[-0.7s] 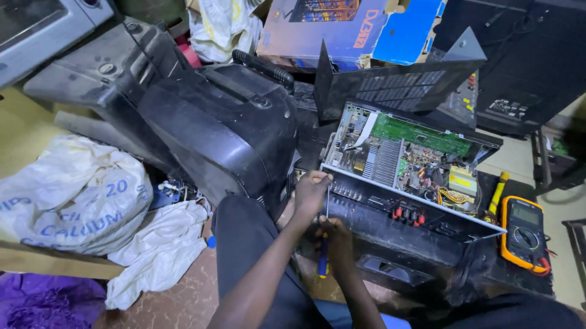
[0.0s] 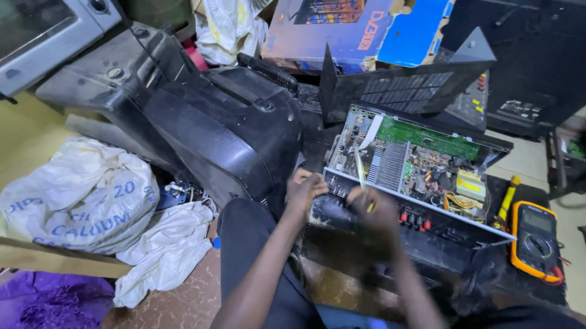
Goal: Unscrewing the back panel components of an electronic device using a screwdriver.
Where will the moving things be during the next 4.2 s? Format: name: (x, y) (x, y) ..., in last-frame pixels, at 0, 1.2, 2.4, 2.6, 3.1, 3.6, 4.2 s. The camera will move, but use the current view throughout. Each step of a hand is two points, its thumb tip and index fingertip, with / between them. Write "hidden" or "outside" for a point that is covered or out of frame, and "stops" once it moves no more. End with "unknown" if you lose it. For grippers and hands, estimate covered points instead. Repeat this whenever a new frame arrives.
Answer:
screwdriver with blue and yellow handle: (366, 196) (350, 159) (372, 149) (359, 201) (337, 241) (340, 245) (338, 249)
left hand: (320, 177)/(315, 177) (324, 177)/(326, 171) (310, 178)/(312, 173) (319, 184)/(321, 176) (312, 191)/(313, 184) (313, 194)/(313, 190) (330, 193)/(333, 193)
right hand: (351, 197)/(348, 199) (339, 166)/(342, 154) (359, 157)/(362, 154) (365, 202)/(348, 203) (332, 240)/(329, 239) (339, 239)/(335, 236) (338, 271)/(334, 270)

